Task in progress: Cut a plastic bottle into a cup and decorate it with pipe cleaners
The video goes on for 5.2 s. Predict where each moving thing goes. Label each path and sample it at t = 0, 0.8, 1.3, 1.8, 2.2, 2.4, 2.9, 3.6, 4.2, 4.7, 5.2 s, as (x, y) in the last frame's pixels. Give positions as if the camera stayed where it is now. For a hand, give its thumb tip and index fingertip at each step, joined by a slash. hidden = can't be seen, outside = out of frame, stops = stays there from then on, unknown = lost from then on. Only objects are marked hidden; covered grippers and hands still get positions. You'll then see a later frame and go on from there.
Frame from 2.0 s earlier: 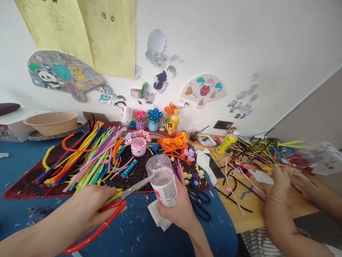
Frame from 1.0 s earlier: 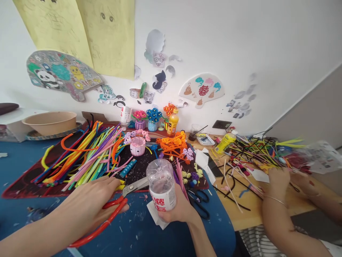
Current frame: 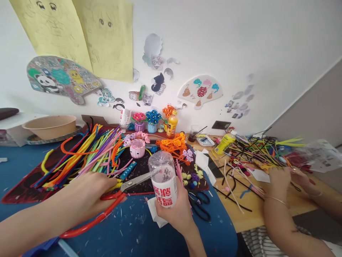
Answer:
red and yellow handled scissors: hidden (119, 191) (124, 193) (123, 194) (123, 192) (124, 192) (123, 193) (123, 196) (126, 200) (124, 201) (121, 201)
clear plastic bottle with red and white label: (164, 183) (157, 186) (165, 184) (166, 185) (160, 182) (163, 184) (162, 187) (164, 189) (166, 190) (169, 191) (165, 191)
right hand: (157, 204)/(162, 184) (153, 212)/(155, 182) (161, 209)/(161, 179) (161, 219)/(153, 188) (158, 211)/(158, 174) (154, 203)/(159, 180) (157, 216)/(151, 191) (166, 223)/(156, 194) (170, 227)/(155, 197) (171, 229)/(153, 191) (170, 221)/(157, 193)

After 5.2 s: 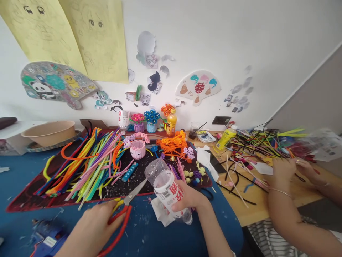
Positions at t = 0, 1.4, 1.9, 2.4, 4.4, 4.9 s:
red and yellow handled scissors: (124, 203) (134, 208) stops
clear plastic bottle with red and white label: (168, 191) (149, 184) (173, 184) (174, 191) hidden (112, 120)
clear plastic bottle-bottom cup: hidden (130, 167) (110, 168) (122, 179) hidden hidden
left hand: (123, 212)/(122, 214) (123, 160)/(130, 160) (95, 161)/(112, 158) (110, 174)/(122, 168) unknown
right hand: (174, 221)/(160, 193) (145, 206)/(147, 184) (158, 196)/(166, 175) (162, 203)/(168, 185) unknown

